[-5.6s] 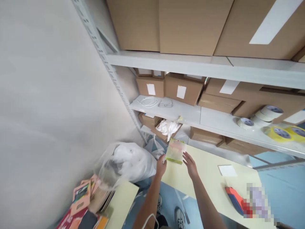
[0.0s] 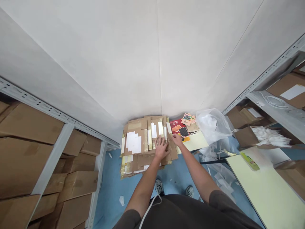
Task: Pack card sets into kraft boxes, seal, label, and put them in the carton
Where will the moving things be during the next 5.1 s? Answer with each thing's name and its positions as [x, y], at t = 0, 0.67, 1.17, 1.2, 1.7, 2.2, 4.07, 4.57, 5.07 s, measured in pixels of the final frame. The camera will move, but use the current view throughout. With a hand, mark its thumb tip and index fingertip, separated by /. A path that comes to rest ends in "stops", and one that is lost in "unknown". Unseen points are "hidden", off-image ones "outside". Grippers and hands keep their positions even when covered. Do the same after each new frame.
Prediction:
small kraft box with white label: hidden [173, 135] [185, 136] [186, 136] [182, 134] [198, 126] hidden [182, 128] [241, 144]
left hand: [169, 151]/[168, 143] [166, 147]/[167, 144] [163, 144]/[161, 137] [160, 141]/[156, 135] [158, 149]/[151, 139] [157, 150]/[151, 140] [139, 141]/[125, 138] [163, 133]/[159, 129] [223, 143]/[217, 138]
right hand: [172, 137]/[171, 137] [179, 139]/[179, 139] unknown

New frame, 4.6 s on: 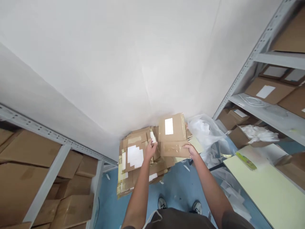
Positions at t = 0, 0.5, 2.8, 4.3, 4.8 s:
small kraft box with white label: [173, 135] [231, 144] outside [288, 185] [290, 187]
left hand: [156, 143]/[153, 139] [212, 145]/[208, 141] [302, 175]/[288, 165] [281, 173]/[278, 173] [279, 174]/[280, 174]
right hand: [184, 147]/[182, 144] [249, 162]/[247, 155] outside [300, 202]/outside [304, 202]/outside

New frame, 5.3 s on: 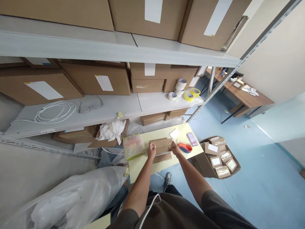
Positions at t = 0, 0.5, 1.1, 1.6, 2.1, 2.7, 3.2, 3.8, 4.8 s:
small kraft box with white label: [162, 149] [167, 147] [178, 146] [178, 145] [177, 148] [176, 153] [183, 156] stops
orange and blue tape dispenser: [185, 148] [185, 148] [183, 145] [182, 146] [175, 142] [171, 147] stops
left hand: [155, 146]/[155, 144] [157, 144]/[149, 142] [160, 144]/[151, 143] [160, 145]/[152, 143] [160, 144]/[153, 141] [159, 146]/[152, 142] [166, 138]/[167, 142] [163, 140]/[160, 139] [149, 148]/[147, 149]
right hand: [169, 146]/[171, 140] [170, 147]/[171, 140] [188, 145]/[187, 139] [183, 150]/[183, 147] [180, 147]/[179, 141] [176, 153]/[174, 149] [177, 151]/[174, 146] [176, 149]/[173, 145] [172, 146]/[176, 146]

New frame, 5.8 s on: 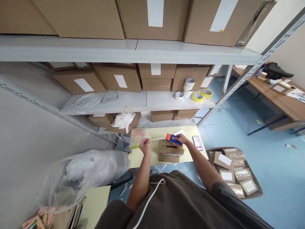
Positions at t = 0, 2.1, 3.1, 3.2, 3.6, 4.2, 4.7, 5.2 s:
small kraft box with white label: [170, 151] [168, 148] [176, 147] [175, 146] [165, 145] [155, 148] [160, 147] [168, 146]
orange and blue tape dispenser: [173, 139] [174, 146] [194, 149] [192, 148] [177, 144] [156, 140] [158, 141] [175, 141]
left hand: [149, 138]/[147, 139] [159, 145]/[159, 147] [162, 142]/[162, 143] [162, 142]/[162, 144] [153, 141]/[153, 143] [149, 137]/[151, 138] [151, 139]/[152, 139] [166, 151]/[165, 133]
right hand: [172, 137]/[176, 141] [172, 145]/[176, 147] [192, 148]/[197, 149] [191, 148]/[196, 149] [175, 143]/[180, 145] [155, 141]/[161, 139] [157, 142]/[163, 140] [174, 141]/[179, 142]

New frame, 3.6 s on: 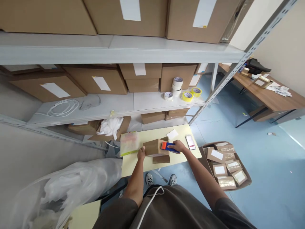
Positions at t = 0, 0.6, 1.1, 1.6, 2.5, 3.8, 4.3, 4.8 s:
small kraft box with white label: [156, 150] [149, 154] [152, 153] [162, 150] [154, 152] [154, 144] [156, 144] [156, 141]
orange and blue tape dispenser: [169, 147] [148, 146] [150, 147] [167, 144] [180, 150] stops
left hand: [145, 146]/[145, 149] [140, 143]/[142, 144] [142, 145]/[144, 144] [158, 157]/[156, 137] [165, 156]/[164, 143] [141, 139]/[139, 138] [149, 151]/[145, 144] [147, 154]/[146, 143]
right hand: [167, 147]/[173, 148] [145, 147]/[152, 144] [148, 148]/[154, 144] [166, 144]/[171, 145] [175, 149]/[177, 150] [162, 143]/[164, 144] [164, 150]/[165, 143] [167, 154]/[165, 144]

